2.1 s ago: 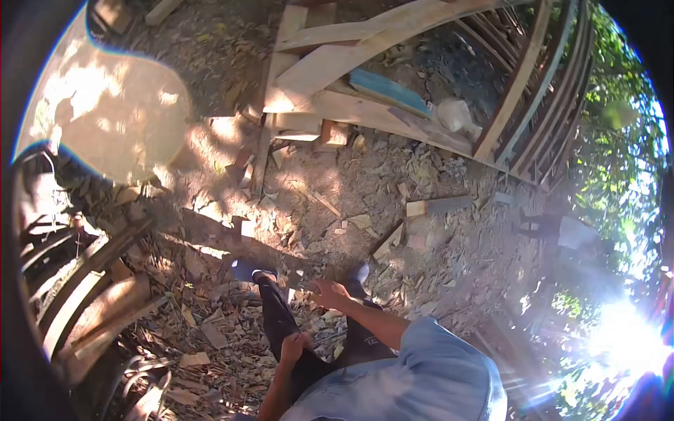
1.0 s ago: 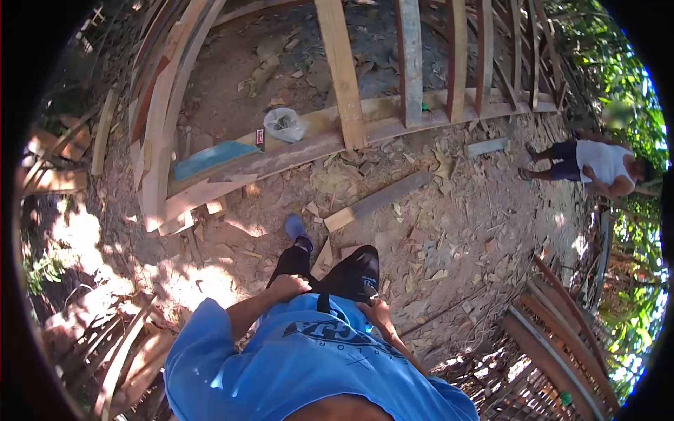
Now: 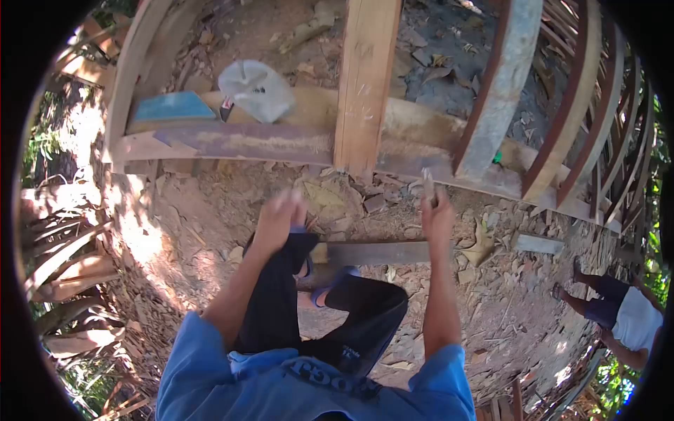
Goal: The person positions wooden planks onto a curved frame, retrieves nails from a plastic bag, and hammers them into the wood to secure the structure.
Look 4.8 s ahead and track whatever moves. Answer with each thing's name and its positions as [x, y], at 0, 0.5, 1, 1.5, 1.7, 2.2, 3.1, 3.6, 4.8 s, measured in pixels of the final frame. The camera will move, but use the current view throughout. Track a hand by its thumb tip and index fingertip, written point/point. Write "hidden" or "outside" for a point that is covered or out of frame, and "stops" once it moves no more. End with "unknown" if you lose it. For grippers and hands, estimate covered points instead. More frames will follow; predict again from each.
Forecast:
wooden-handled hammer: [429, 189] [426, 171] [433, 181] [433, 181] [433, 181] [433, 181] [433, 181] [433, 181] [420, 175]
light wooden plank with chalk numbers: [369, 63] [368, 55] [373, 17] [370, 73] [369, 81] [376, 77] [377, 68] [375, 73] [374, 82]
left hand: [297, 201]/[297, 214] [318, 97]/[327, 98] [335, 102]/[341, 97] [335, 94]/[337, 91] [335, 92]/[339, 92] [343, 91]/[346, 91] [346, 122]/[346, 112] [365, 158]/[364, 150] [362, 162]/[365, 156]
right hand: [425, 198]/[432, 192] [421, 176]/[432, 167] [372, 123]/[381, 112] [376, 116]/[375, 111] [378, 112]/[376, 108] [386, 111]/[387, 106] [384, 117]/[389, 109] [382, 120]/[389, 110] [412, 202]/[412, 197]

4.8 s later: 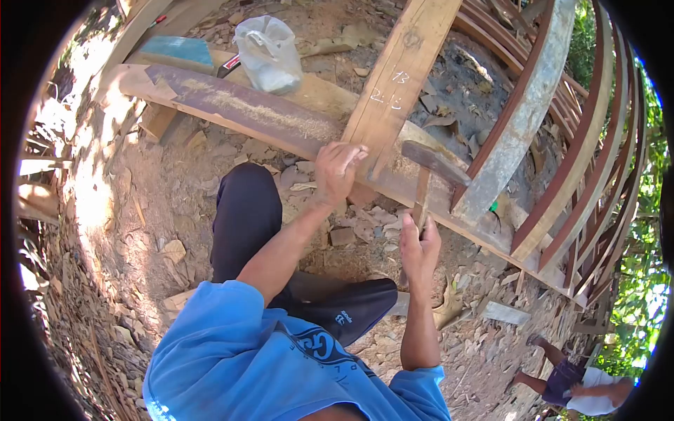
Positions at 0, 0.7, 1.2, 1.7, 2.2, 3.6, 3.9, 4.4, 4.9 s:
wooden-handled hammer: [423, 189] [403, 184] [405, 181] [405, 186] [397, 188] [417, 204] [417, 191] [417, 190] [429, 202]
light wooden plank with chalk numbers: [405, 63] [406, 66] [405, 67] [409, 64] [408, 63] [403, 68] [410, 56] [417, 44] outside
left hand: [358, 157]/[364, 149] [358, 158]/[363, 151] [359, 160]/[366, 150] [359, 161]/[368, 152] [385, 107]/[355, 90] [393, 114]/[369, 95] [393, 113]/[363, 89] [395, 114]/[369, 90] [396, 113]/[374, 86]
right hand: [408, 218]/[407, 215] [406, 208]/[417, 181] [411, 204]/[420, 175] [405, 206]/[418, 182] [393, 208]/[408, 184] [408, 213]/[409, 201] [414, 214]/[428, 193] [412, 215]/[422, 200] [428, 215]/[439, 210]

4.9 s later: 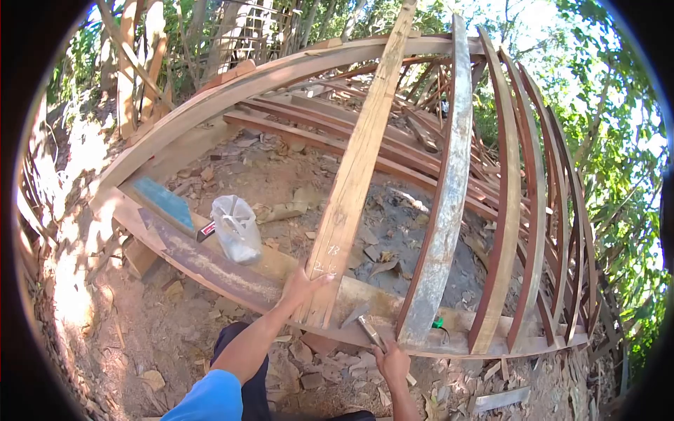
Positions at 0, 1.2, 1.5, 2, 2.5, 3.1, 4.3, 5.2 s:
light wooden plank with chalk numbers: [358, 168] [365, 149] [359, 148] [373, 110] [380, 103] [384, 86] [388, 88] [395, 86]
left hand: [332, 277]/[315, 257] [315, 235]/[305, 246] [348, 85]/[350, 95] [384, 64]/[375, 75] [386, 60]/[376, 73] [384, 62]/[377, 76] [389, 61]/[385, 80] [390, 70]/[383, 89]
right hand: [374, 346]/[384, 340] [348, 164]/[372, 172] [347, 169]/[368, 181] [353, 164]/[373, 178] [364, 154]/[373, 180] [374, 145]/[374, 172] [358, 164]/[369, 185] [359, 167]/[371, 184]

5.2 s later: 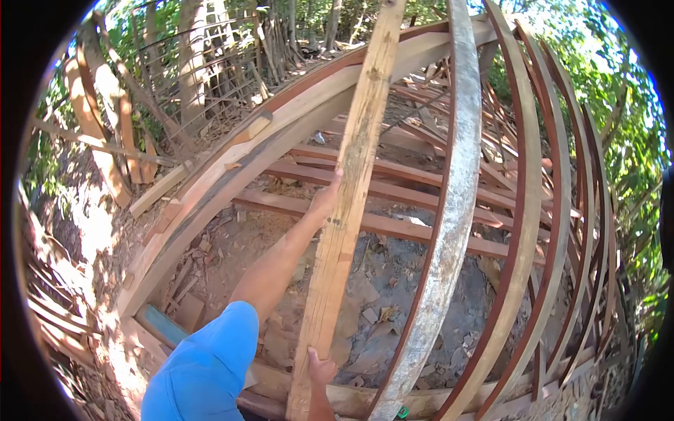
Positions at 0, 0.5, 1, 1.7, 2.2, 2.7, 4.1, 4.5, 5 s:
light wooden plank with chalk numbers: [350, 195] [347, 209] [321, 317] [307, 379] [309, 389] [311, 385] [316, 381] stops
left hand: [337, 174]/[338, 190] [338, 174]/[343, 187] [284, 375]/[280, 367] [307, 405]/[299, 391] [302, 402]/[303, 394] stops
right hand: [308, 348]/[326, 350] [309, 350]/[330, 352] [311, 343]/[326, 345] [319, 375]/[335, 370] outside outside outside outside outside

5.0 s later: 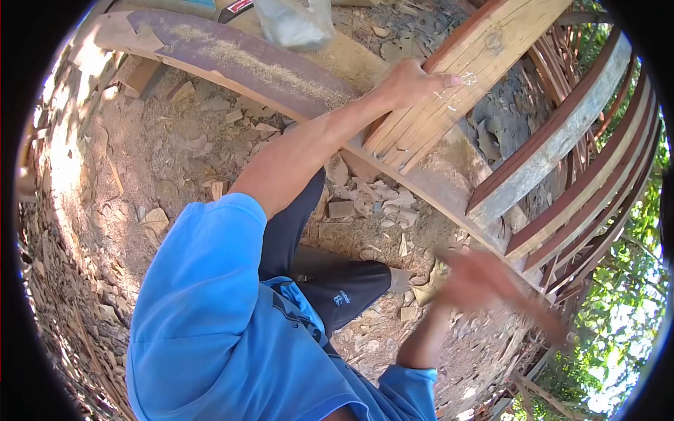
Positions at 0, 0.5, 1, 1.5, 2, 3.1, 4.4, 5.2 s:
wooden-handled hammer: [516, 298] [442, 220] [428, 224] [429, 221] [429, 219] [428, 218] [485, 292] [464, 269]
light wooden plank with chalk numbers: [474, 63] [492, 50] [509, 26] stops
translucent plastic bag of nails: [295, 21] [295, 21] outside [295, 11] [285, 11] [289, 10] [283, 7] [283, 7]
small bunch of metal nails: hidden hidden hidden hidden hidden hidden [428, 250] [440, 243]
left hand: [458, 86]/[436, 81] [462, 83]/[433, 73] outside [307, 10]/[301, 7] [282, 12]/[281, 4] [291, 13]/[296, 7] [414, 254]/[413, 248] [355, 189]/[360, 177]
right hand: [471, 251]/[469, 245] [427, 227]/[417, 240] [418, 221]/[410, 230] [416, 220]/[405, 232] [415, 220]/[406, 228] [418, 219]/[407, 233] [443, 264]/[440, 249] [417, 226]/[409, 233]

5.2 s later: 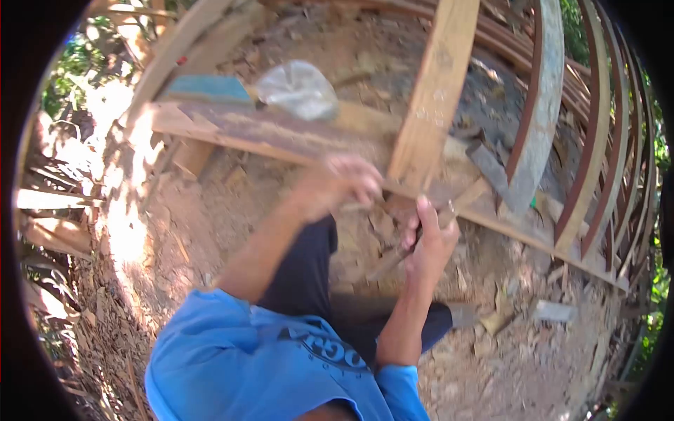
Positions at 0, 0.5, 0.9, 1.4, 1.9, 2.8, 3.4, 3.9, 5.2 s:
wooden-handled hammer: [461, 202] [461, 254] [440, 287] [434, 289] [443, 290] [459, 307] [584, 403] [584, 364] [576, 311]
translucent plastic bag of nails: [297, 91] [297, 91] [297, 91] [297, 91] [297, 91] [311, 89] [507, 271] [540, 298] [582, 281]
small bunch of metal nails: [451, 208] [454, 257] hidden hidden hidden hidden hidden hidden [566, 313]
left hand: [371, 183]/[375, 178] [325, 206]/[329, 204] [350, 236]/[348, 236] [351, 235]/[350, 237] [274, 92]/[276, 95] [298, 72]/[289, 71] [502, 245]/[477, 229] [539, 294]/[529, 291] [567, 321]/[565, 315]
right hand: [426, 199]/[424, 209] [432, 248]/[433, 257] [416, 281]/[416, 291] [412, 284]/[412, 292] [422, 286]/[422, 295] [433, 306]/[433, 317] [582, 402]/[577, 416] [584, 358]/[582, 362] [568, 313]/[565, 319]

